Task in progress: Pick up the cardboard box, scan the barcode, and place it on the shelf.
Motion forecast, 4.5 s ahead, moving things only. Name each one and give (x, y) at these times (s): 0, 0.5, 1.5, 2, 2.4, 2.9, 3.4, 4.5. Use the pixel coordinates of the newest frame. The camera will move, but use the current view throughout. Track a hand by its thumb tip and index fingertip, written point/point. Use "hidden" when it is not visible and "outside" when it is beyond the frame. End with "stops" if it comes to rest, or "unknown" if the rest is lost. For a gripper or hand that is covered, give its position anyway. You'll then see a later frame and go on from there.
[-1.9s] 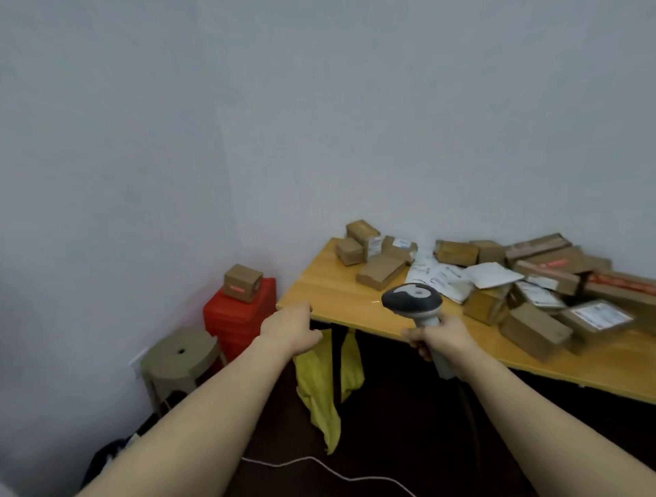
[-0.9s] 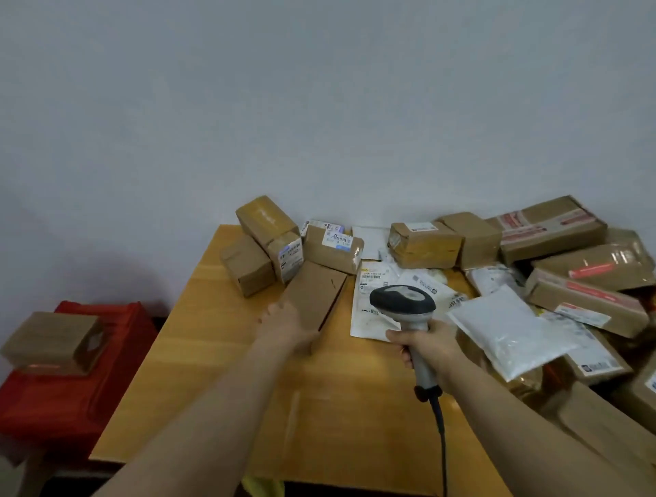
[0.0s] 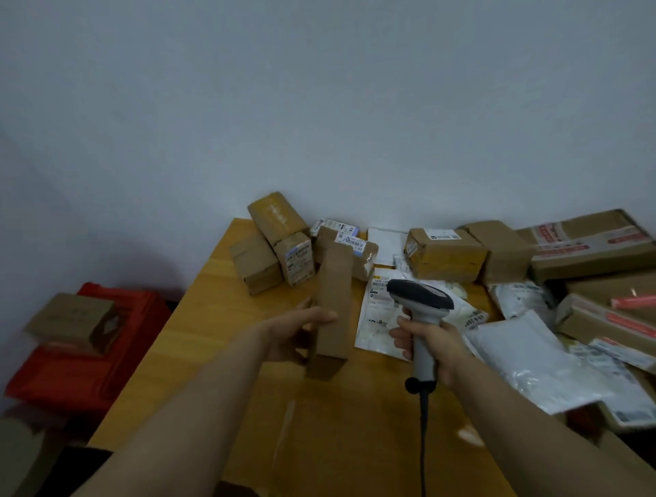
gray and black barcode scanner: (424, 319) (445, 378) outside outside outside outside outside hidden
flat brown cardboard box: (333, 304) (378, 444) outside outside outside outside outside hidden
left hand: (342, 320)/(321, 300) outside/(380, 424) unknown
right hand: (392, 321)/(397, 322) (400, 405)/(410, 381) outside outside outside unknown

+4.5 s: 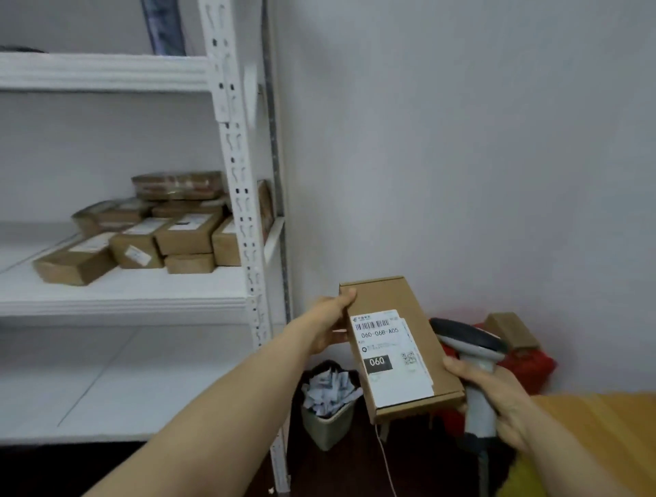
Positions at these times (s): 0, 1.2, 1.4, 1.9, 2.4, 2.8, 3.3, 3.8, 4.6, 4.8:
gray and black barcode scanner: (476, 362) (119, 249) (124, 235) (122, 218) (111, 209) (116, 211) (115, 212) (122, 233) outside outside
flat brown cardboard box: (397, 346) (11, 233) (37, 232) (45, 200) (66, 193) (71, 186) (82, 188) (41, 182) hidden hidden
left hand: (357, 292)/(357, 309) outside (22, 227)/(21, 231) (37, 204)/(41, 207) (66, 199)/(74, 200) (88, 201)/(89, 192) (87, 193)/(88, 191) (99, 202)/(108, 204) (317, 416)/(346, 410) outside
right hand: (444, 366)/(443, 360) (94, 254)/(104, 255) (102, 243)/(108, 243) (102, 222)/(112, 226) (96, 212)/(104, 216) (101, 215)/(110, 220) (100, 216)/(110, 221) (106, 244)/(114, 242) outside outside

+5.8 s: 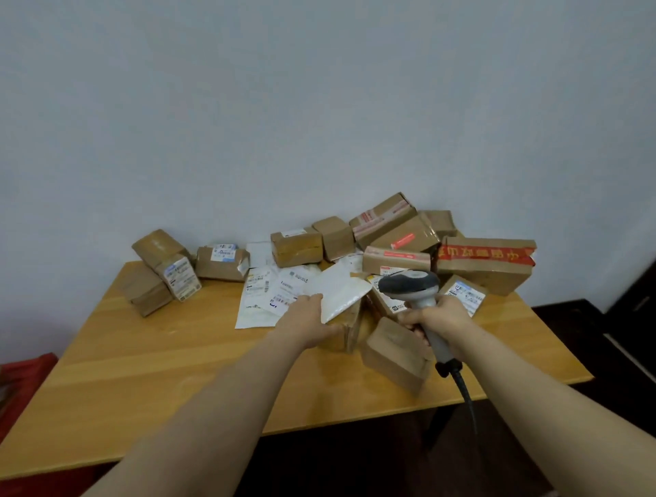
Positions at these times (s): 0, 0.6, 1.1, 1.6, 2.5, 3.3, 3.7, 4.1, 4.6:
gray and black barcode scanner: (421, 303) (393, 277) (392, 279) (379, 261) (224, 294) (163, 304) (158, 301) (149, 304) (151, 306)
cardboard box with yellow tape: (343, 328) (343, 328) (344, 307) (308, 268) (99, 336) (22, 362) (25, 360) (14, 366) outside
white padded plastic mailer: (339, 290) (307, 277) (297, 288) (297, 288) hidden hidden hidden hidden hidden
left hand: (344, 325)/(320, 292) (300, 277)/(295, 280) (360, 312)/(322, 281) (308, 286)/(295, 280) (129, 379)/(92, 372) (54, 410)/outside (55, 407)/outside (47, 415)/outside (31, 425)/outside
right hand: (400, 322)/(408, 316) (375, 290)/(382, 287) (373, 289)/(381, 286) (356, 267)/(362, 270) (198, 335)/(215, 319) (135, 351)/(155, 340) (126, 348)/(150, 339) (118, 355)/(143, 344) (99, 359)/(127, 339)

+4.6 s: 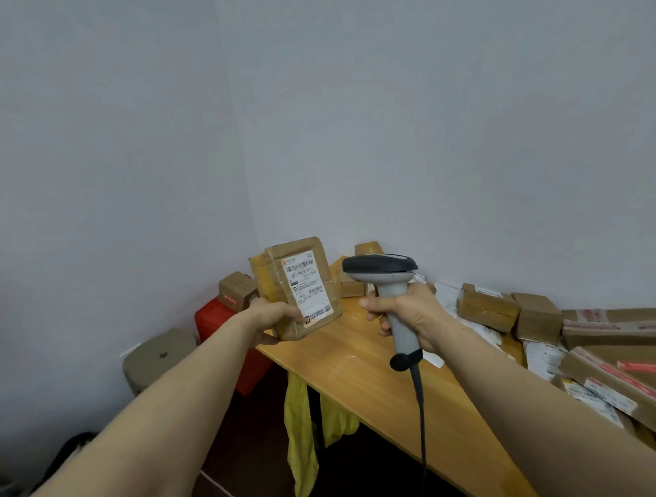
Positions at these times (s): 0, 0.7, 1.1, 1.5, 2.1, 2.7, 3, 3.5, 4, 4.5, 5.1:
gray and black barcode scanner: (392, 291) (120, 374) outside hidden hidden outside hidden hidden hidden hidden hidden
cardboard box with yellow tape: (296, 288) outside outside hidden hidden outside hidden hidden hidden hidden hidden
left hand: (303, 320)/(281, 309) outside unknown
right hand: (358, 305)/(369, 302) (76, 415)/(88, 398) outside unknown

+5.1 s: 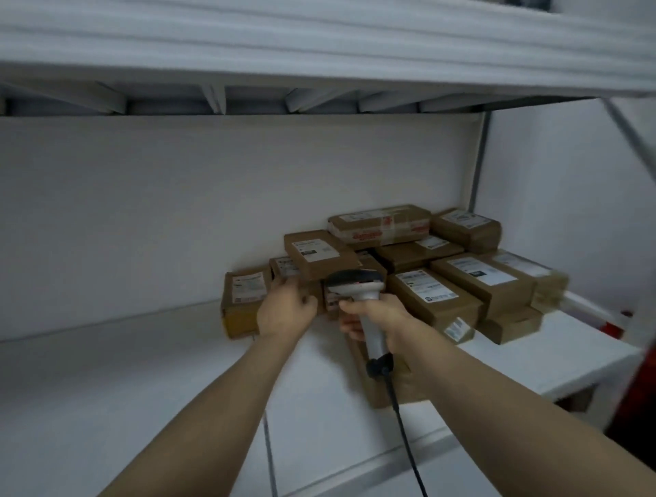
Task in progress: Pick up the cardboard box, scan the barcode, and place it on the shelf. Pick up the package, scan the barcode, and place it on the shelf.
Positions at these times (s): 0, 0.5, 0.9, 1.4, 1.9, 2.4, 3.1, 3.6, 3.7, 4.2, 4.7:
gray and black barcode scanner: (364, 300) outside hidden hidden hidden outside outside outside outside outside outside
left hand: (308, 293)/(302, 279) outside outside unknown
right hand: (336, 305)/(343, 307) outside outside unknown

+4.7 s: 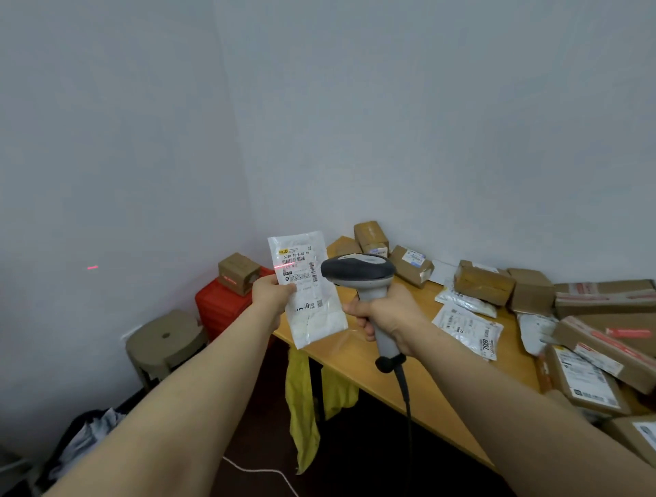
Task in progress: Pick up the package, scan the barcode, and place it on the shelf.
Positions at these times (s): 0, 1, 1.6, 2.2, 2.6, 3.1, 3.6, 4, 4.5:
gray and black barcode scanner: (371, 293) (312, 288) (278, 308) outside hidden hidden hidden hidden hidden
white mailer with yellow logo: (308, 288) (252, 289) (188, 335) outside hidden hidden hidden hidden hidden
left hand: (293, 291)/(296, 282) (239, 293)/(239, 283) (166, 342)/(171, 328) outside unknown
right hand: (341, 309)/(353, 309) (281, 305)/(292, 307) (243, 330)/(257, 326) outside unknown

